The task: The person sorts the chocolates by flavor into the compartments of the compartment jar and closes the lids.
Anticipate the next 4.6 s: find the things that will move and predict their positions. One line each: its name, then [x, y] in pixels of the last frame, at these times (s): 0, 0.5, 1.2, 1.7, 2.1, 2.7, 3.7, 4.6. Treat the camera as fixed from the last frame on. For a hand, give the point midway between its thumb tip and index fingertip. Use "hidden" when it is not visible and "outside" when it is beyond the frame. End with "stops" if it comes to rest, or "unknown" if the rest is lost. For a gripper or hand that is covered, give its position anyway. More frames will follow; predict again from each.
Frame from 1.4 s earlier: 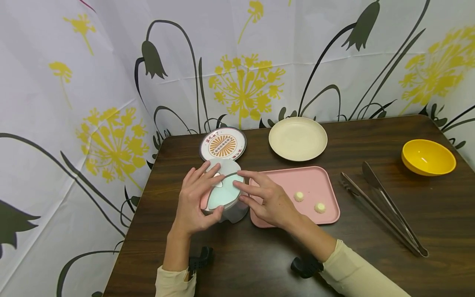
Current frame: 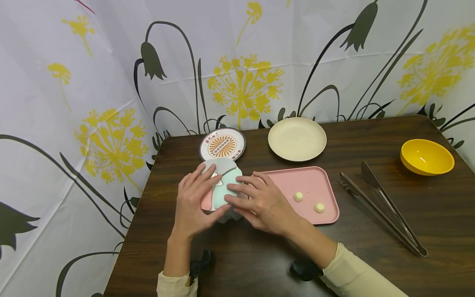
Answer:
left hand: [216, 189] [204, 202] [214, 204] [217, 199] [220, 199] [219, 196] [206, 189] unknown
right hand: [221, 203] [227, 191] [224, 200] [229, 196] [230, 193] [230, 191] [251, 185] [368, 191]

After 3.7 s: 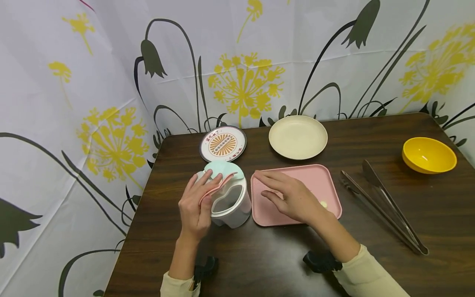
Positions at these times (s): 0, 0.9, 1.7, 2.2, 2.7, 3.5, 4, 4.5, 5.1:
metal tongs: [385, 208] [385, 208] [389, 207] [380, 206] [367, 214] [364, 211] [342, 198] [297, 197] [272, 198]
white chocolate ball: [324, 205] [324, 205] [324, 205] [324, 205] [324, 205] [320, 202] [296, 190] [251, 194] [232, 198]
right hand: [251, 183] [369, 189] [370, 196] [356, 197] [342, 208] [340, 206] [321, 198] [279, 197] [257, 199]

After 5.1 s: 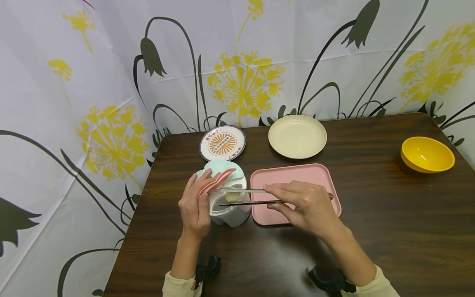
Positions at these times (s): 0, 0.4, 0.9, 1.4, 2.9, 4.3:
metal tongs: [273, 196] [271, 198] [282, 195] [321, 195] [341, 199] [282, 197]
white chocolate ball: [300, 194] [300, 194] [300, 194] [300, 194] [302, 194] [234, 196]
right hand: [257, 197] [254, 199] [265, 195] [301, 194] [321, 198] [266, 197]

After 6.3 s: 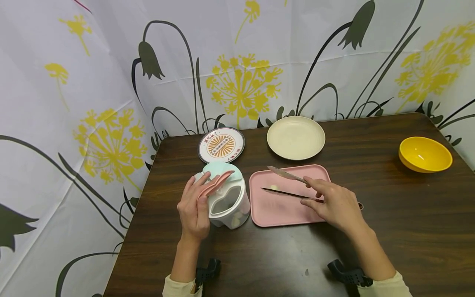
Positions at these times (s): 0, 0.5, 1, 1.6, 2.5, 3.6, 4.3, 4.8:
metal tongs: [310, 191] [305, 194] [305, 194] [306, 194] [295, 189] [279, 199] [317, 192] [366, 200]
white chocolate ball: [273, 189] [273, 189] [273, 189] [274, 188] [250, 180] hidden hidden hidden
right hand: [293, 190] [289, 193] [288, 194] [290, 193] [278, 190] [260, 198] [299, 191] [347, 192]

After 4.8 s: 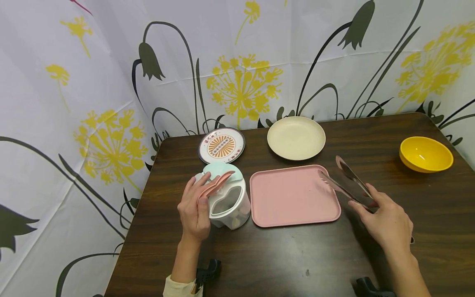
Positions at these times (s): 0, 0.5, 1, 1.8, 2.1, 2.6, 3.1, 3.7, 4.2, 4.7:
metal tongs: [366, 200] [383, 206] stops
left hand: [201, 188] [201, 188] [201, 188] [201, 188] [201, 187] [201, 188] [202, 188] [204, 190] [208, 196] [211, 200]
right hand: [347, 192] [366, 195] [368, 197] [371, 194] [364, 184] [287, 188] [232, 191] [224, 187] [223, 191] [226, 195]

